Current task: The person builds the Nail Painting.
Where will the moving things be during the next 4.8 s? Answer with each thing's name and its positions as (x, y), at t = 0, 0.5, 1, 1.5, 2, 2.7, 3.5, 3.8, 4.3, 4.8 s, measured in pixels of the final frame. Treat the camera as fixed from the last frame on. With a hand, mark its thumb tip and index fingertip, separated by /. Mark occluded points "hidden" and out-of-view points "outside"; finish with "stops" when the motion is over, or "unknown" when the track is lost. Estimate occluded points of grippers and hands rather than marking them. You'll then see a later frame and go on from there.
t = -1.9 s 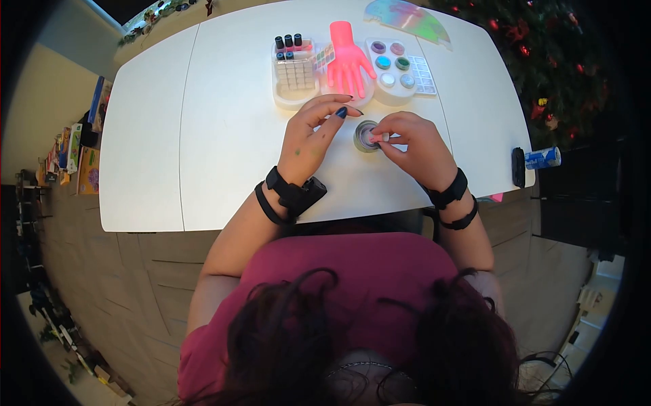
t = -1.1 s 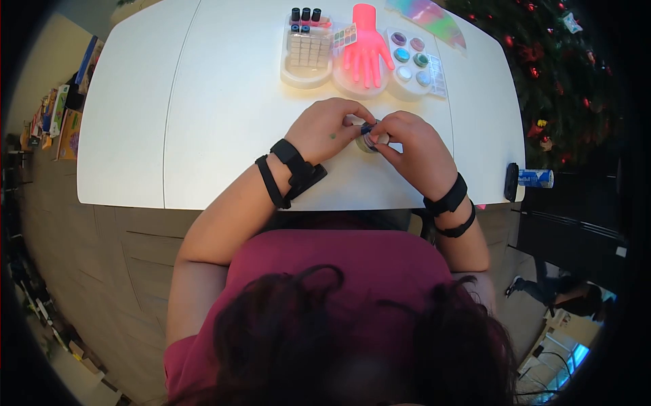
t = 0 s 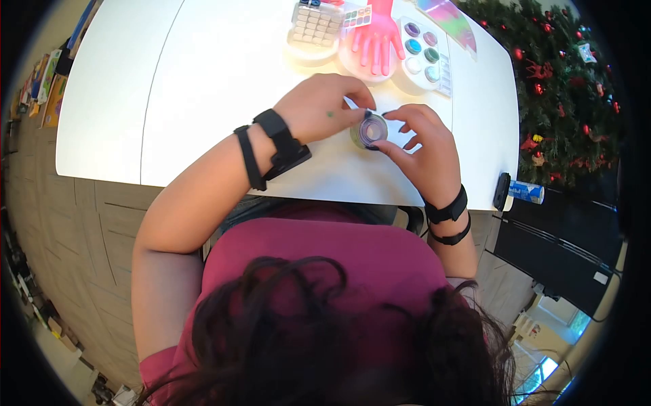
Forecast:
green patterned tape roll stack: (370, 131) (370, 126) (369, 125) (374, 124) (372, 126) (375, 126) (396, 122) (399, 121) (393, 114) (326, 32)
left hand: (362, 116)/(365, 105) (361, 124)/(352, 110) (356, 116)/(349, 103) (361, 120)/(350, 109) (363, 129)/(358, 110) (374, 130)/(366, 109) (392, 129)/(390, 105) (397, 132)/(398, 109) (383, 120)/(391, 89) (301, 35)/(309, 4)
right hand: (380, 143)/(388, 115) (372, 139)/(375, 110) (371, 140)/(379, 113) (389, 122)/(382, 105) (390, 119)/(387, 111) (391, 128)/(393, 119) (415, 128)/(415, 103) (419, 134)/(413, 110) (412, 131)/(408, 97) (338, 37)/(330, 15)

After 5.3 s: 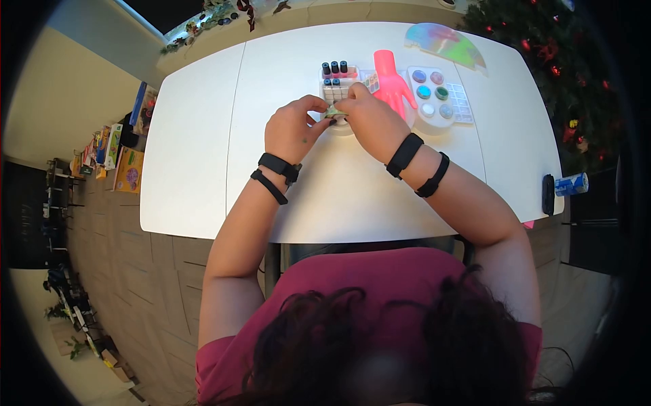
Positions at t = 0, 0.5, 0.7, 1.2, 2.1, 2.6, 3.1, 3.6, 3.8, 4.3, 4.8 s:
iridescent semicircular backdrop panel: (446, 44) (446, 44) (446, 44) (442, 42) (396, 26) (381, 43) (378, 43) (382, 47) (382, 46) (382, 47) (389, 50)
left hand: (329, 120)/(323, 107) (331, 117)/(320, 103) (333, 118)/(320, 106) (305, 114)/(295, 107) (288, 82)/(284, 75) (326, 52)/(330, 47) (329, 50)/(334, 51) (327, 51)/(331, 51) (327, 52)/(329, 51) (318, 47)/(321, 38) (329, 82)/(334, 64)
right hand: (354, 115)/(344, 109) (351, 118)/(346, 109) (351, 116)/(346, 107) (458, 45)/(470, 34) (418, 11)/(411, 6) (400, 23)/(397, 18) (406, 35)/(399, 24) (423, 59)/(418, 49) (425, 61)/(420, 53) (434, 52)/(433, 35) (441, 62)/(443, 34)

